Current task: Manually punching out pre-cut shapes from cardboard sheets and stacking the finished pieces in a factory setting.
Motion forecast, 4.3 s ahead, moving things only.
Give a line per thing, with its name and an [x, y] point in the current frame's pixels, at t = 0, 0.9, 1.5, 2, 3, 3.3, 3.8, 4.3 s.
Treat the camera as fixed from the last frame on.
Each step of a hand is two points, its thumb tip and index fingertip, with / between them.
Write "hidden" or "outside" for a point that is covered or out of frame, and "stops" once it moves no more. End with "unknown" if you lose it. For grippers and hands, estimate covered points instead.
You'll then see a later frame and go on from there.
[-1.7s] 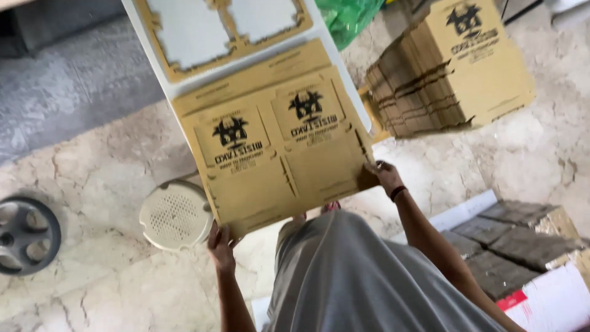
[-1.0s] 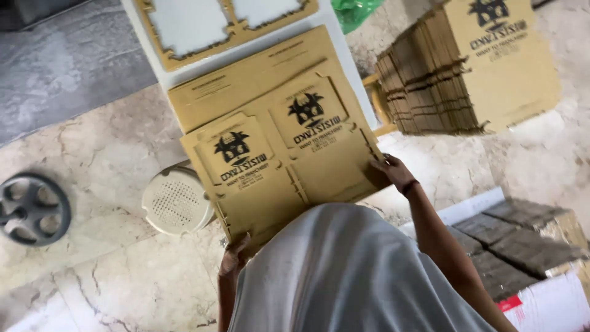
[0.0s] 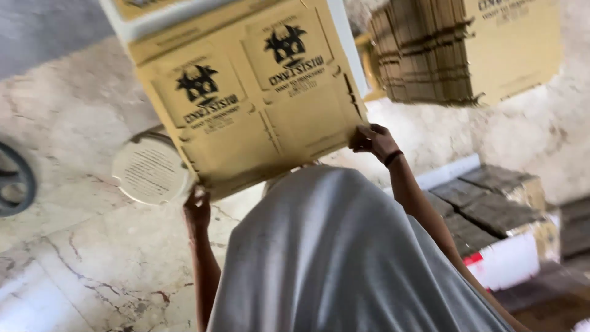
left hand: [209, 189]/[192, 183] [341, 124]/[335, 84] [347, 135]/[337, 90] [335, 130]/[339, 90] [332, 129]/[339, 93] [336, 134]/[339, 93] [308, 144]/[333, 136] [296, 144]/[331, 140]
right hand: [357, 127]/[358, 128] [360, 138]/[365, 146] [356, 134]/[356, 135] [356, 135]/[358, 137] [353, 141]/[360, 149] [354, 139]/[362, 151] [327, 148]/[325, 162] [321, 151]/[316, 164]

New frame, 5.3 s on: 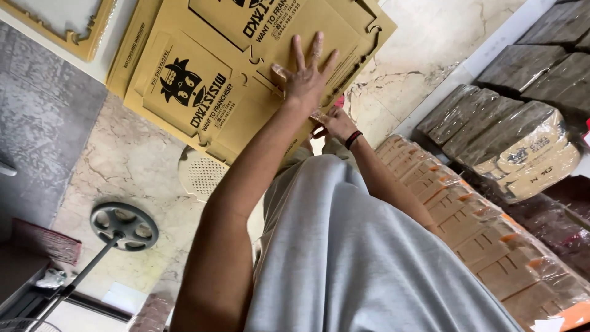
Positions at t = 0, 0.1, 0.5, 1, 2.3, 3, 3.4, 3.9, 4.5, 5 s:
printed die-cut cardboard sheet: [254, 69] [254, 72] [254, 72] [251, 70] [245, 60] [254, 61] [240, 87] [239, 63] [248, 60] [242, 68]
printed cardboard box blank: hidden hidden hidden hidden [290, 6] [295, 9] outside hidden outside outside
left hand: [305, 91]/[338, 50] [309, 90]/[337, 52] [299, 96]/[333, 56] [305, 86]/[329, 45] [360, 79]/[351, 47] [342, 100]/[342, 93] [344, 97]/[338, 96] [366, 55]/[358, 59] [369, 54]/[367, 46] [361, 70]/[354, 64]
right hand: [312, 115]/[322, 128] [311, 114]/[319, 122] [311, 104]/[316, 112] [310, 101]/[311, 110] [374, 44]/[367, 46] [347, 35]/[349, 48] outside outside outside [451, 14]/[433, 15]

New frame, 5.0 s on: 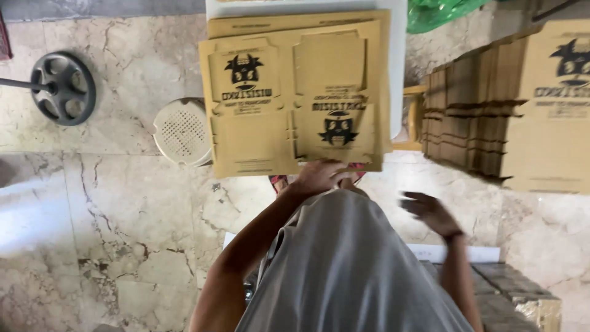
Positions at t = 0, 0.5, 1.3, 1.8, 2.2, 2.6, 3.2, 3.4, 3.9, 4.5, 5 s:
printed die-cut cardboard sheet: [293, 101] [285, 114] [287, 123] [279, 115] [277, 117] [281, 117] [284, 116] [282, 116] [282, 117] [257, 119] [253, 124]
left hand: [348, 175]/[348, 168] [283, 150]/[273, 123] [284, 154]/[268, 116] [272, 160]/[271, 120] [275, 168]/[267, 120] [272, 164]/[270, 120] [273, 166]/[275, 123] [262, 161]/[273, 125] [273, 166]/[273, 123] [237, 156]/[266, 147] [223, 152]/[255, 161]
right hand: [412, 200]/[405, 192] [304, 172]/[298, 171] [288, 172]/[289, 169] [279, 166]/[284, 168] [282, 168]/[287, 166] [276, 168]/[281, 171] [274, 168]/[278, 165] [275, 173]/[272, 165] [263, 168]/[256, 183] [231, 167]/[228, 176] [224, 167]/[219, 176]

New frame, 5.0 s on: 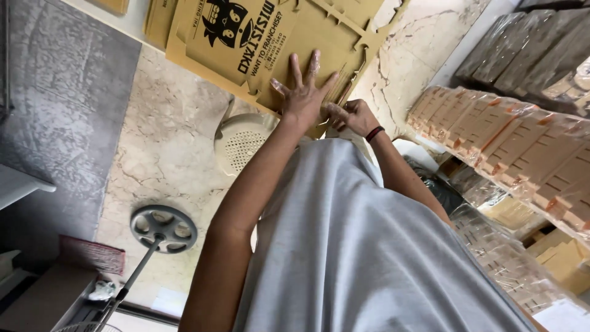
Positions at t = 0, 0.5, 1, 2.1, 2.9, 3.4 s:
printed die-cut cardboard sheet: [295, 44] [285, 51] [291, 50] [289, 19] outside outside
left hand: [307, 103]/[338, 71] [313, 101]/[327, 59] [303, 94]/[339, 61] [319, 97]/[344, 56] [375, 59]/[362, 25] outside
right hand: [325, 109]/[329, 123] [319, 121]/[325, 109] [329, 113]/[332, 108] [329, 111]/[332, 132] [355, 125]/[354, 119] outside

